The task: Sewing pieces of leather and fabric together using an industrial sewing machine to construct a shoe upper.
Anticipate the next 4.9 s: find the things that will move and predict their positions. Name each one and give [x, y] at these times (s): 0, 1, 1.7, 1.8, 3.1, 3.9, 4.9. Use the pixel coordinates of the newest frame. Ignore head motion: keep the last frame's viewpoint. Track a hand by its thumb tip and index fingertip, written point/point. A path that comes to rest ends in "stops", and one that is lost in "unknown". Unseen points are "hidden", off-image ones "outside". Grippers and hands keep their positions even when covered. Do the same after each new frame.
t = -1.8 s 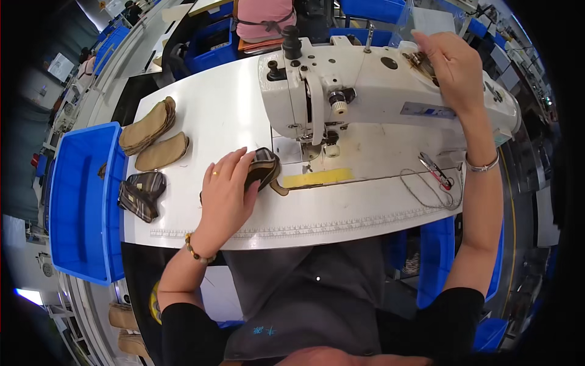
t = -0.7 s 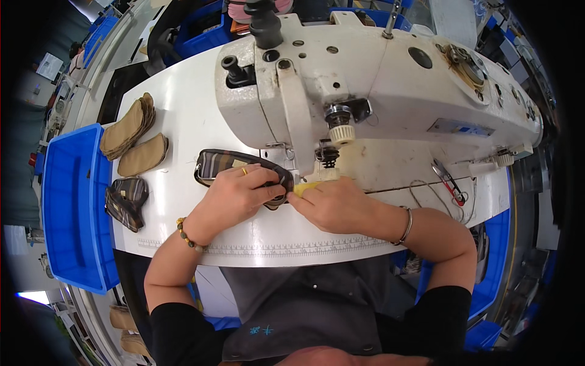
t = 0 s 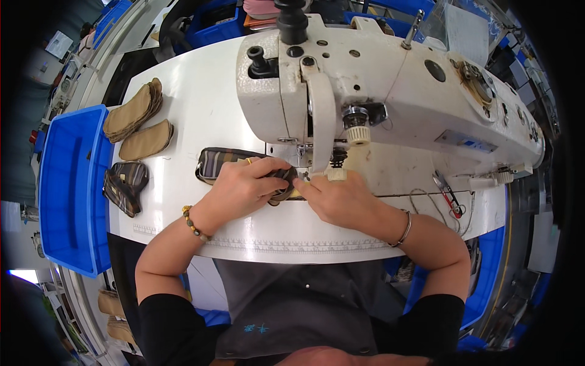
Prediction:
plaid fabric piece with tan lining: [245, 171] [248, 162] [249, 166] [250, 167] [246, 162] [244, 165] [267, 172]
left hand: [271, 187]/[284, 185] [278, 162]/[291, 157] [279, 175]/[291, 164] [280, 175]/[291, 165] [289, 171]/[296, 159] [281, 173]/[292, 164] [279, 167]/[287, 163]
right hand: [309, 194]/[301, 182] [323, 182]/[328, 182] [314, 191]/[302, 174] [314, 192]/[302, 174] [314, 188]/[307, 175] [312, 190]/[306, 181] [320, 190]/[322, 187]

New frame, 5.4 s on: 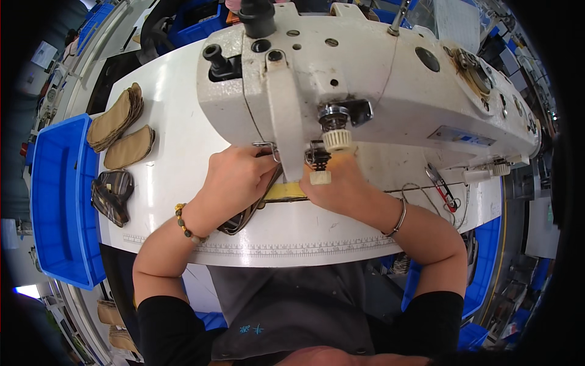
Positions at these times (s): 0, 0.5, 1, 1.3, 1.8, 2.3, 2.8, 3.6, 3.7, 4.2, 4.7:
plaid fabric piece with tan lining: [247, 201] [258, 204] [258, 208] [257, 206] [270, 212] [271, 204] [271, 199] [262, 173] stops
left hand: [273, 166]/[274, 164] [252, 159]/[258, 155] [266, 178]/[281, 167] [263, 171]/[273, 160] [274, 178]/[284, 168] [273, 185]/[284, 173] [267, 201]/[279, 186] [264, 213]/[267, 194] [260, 211]/[268, 191] [266, 205]/[272, 192] [272, 206]/[284, 199]
right hand: [306, 179]/[313, 177] [304, 183]/[308, 182] [292, 206]/[284, 198] [290, 207]/[289, 197] [295, 218]/[293, 204] [299, 209]/[302, 203] [298, 232]/[295, 220] [298, 206]/[294, 195] [299, 207]/[294, 196] [297, 218]/[291, 202] [298, 226]/[293, 214]

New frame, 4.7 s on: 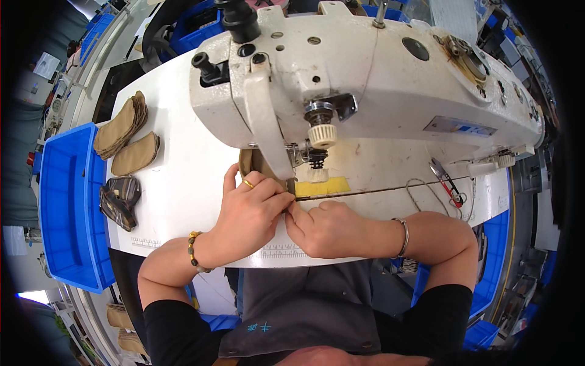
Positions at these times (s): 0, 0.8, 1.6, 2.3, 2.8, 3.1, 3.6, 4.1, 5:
plaid fabric piece with tan lining: [265, 172] [273, 163] [270, 168] [244, 152] [241, 150] [243, 144] [233, 144] [235, 142] [232, 146]
left hand: [276, 207]/[287, 200] [267, 178]/[276, 166] [266, 189]/[286, 166] [266, 171]/[278, 162] [262, 179]/[271, 165] [261, 177]/[268, 166] [266, 177]/[273, 165] [265, 174]/[277, 160] [268, 175]/[279, 162]
right hand: [303, 226]/[297, 214] [303, 198]/[291, 181] [297, 198]/[288, 188] [300, 191]/[289, 178] [309, 177]/[302, 165] [306, 179]/[308, 167] [305, 175]/[305, 166] [308, 180]/[308, 175] [312, 179]/[320, 180]

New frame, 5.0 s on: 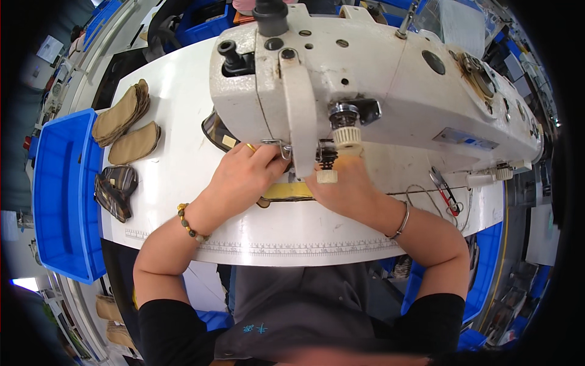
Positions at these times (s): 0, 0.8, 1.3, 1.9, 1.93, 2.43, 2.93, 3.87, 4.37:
plaid fabric piece with tan lining: [236, 141] [229, 153] [229, 147] [230, 150] [231, 150] [228, 154] [226, 149] [233, 177] [487, 239]
left hand: [271, 173]/[282, 160] [269, 170]/[278, 158] [267, 172]/[280, 159] [267, 174]/[281, 161] [268, 174]/[282, 162] [269, 170]/[278, 157] [259, 160]/[267, 152] [267, 191]/[273, 186] [182, 149]/[180, 139]
right hand: [314, 180]/[322, 181] [301, 182]/[312, 182] [305, 193]/[307, 190] [304, 176]/[297, 167] [305, 176]/[298, 168] [310, 179]/[313, 173] [311, 181]/[312, 175] [318, 195]/[314, 180] [496, 273]/[497, 262]

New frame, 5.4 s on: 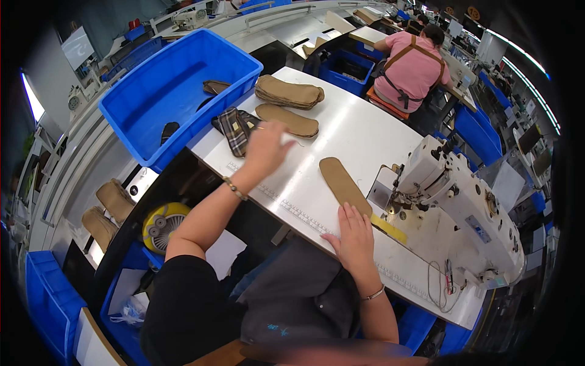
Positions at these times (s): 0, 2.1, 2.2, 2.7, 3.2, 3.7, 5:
tan oval fabric panel: [346, 188] [387, 196] [387, 196] [387, 196] [377, 178] [386, 183] [377, 179]
dark plaid fabric piece: [235, 131] [330, 260] [317, 255] [334, 202] [337, 193] [345, 196] [343, 196]
left hand: [292, 144]/[285, 136] [330, 236]/[331, 245] [326, 230]/[323, 239] [370, 200]/[367, 197] [368, 196]/[363, 196] [370, 199]/[363, 201] [370, 204]/[370, 203]
right hand: [325, 237]/[342, 210] [338, 265]/[341, 271] [327, 271]/[331, 270] [347, 232]/[358, 207] [373, 256]/[385, 224] [367, 237]/[369, 224] [365, 234]/[366, 225]

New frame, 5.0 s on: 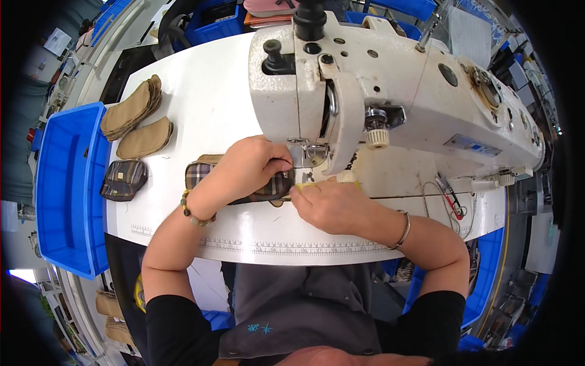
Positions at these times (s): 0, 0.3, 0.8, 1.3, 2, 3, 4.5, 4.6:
tan oval fabric panel: [233, 168] [229, 169] [225, 171] [222, 170] [234, 170] [247, 151] [232, 152] [237, 151]
dark plaid fabric piece: [242, 183] [243, 184] [241, 185] [240, 182] [242, 184] [254, 165] stops
left hand: [286, 165]/[287, 162] [287, 162]/[289, 159] [284, 165]/[286, 161] [285, 163]/[286, 161] [284, 165]/[283, 160] [292, 132]/[301, 121] [291, 166]/[297, 152] [291, 167]/[297, 152]
right hand: [304, 204]/[297, 193] [300, 195]/[298, 187] [303, 199]/[295, 188] [306, 200]/[296, 189] [309, 207]/[296, 186] [317, 183]/[312, 170] [321, 179]/[311, 167] [326, 184]/[313, 169]

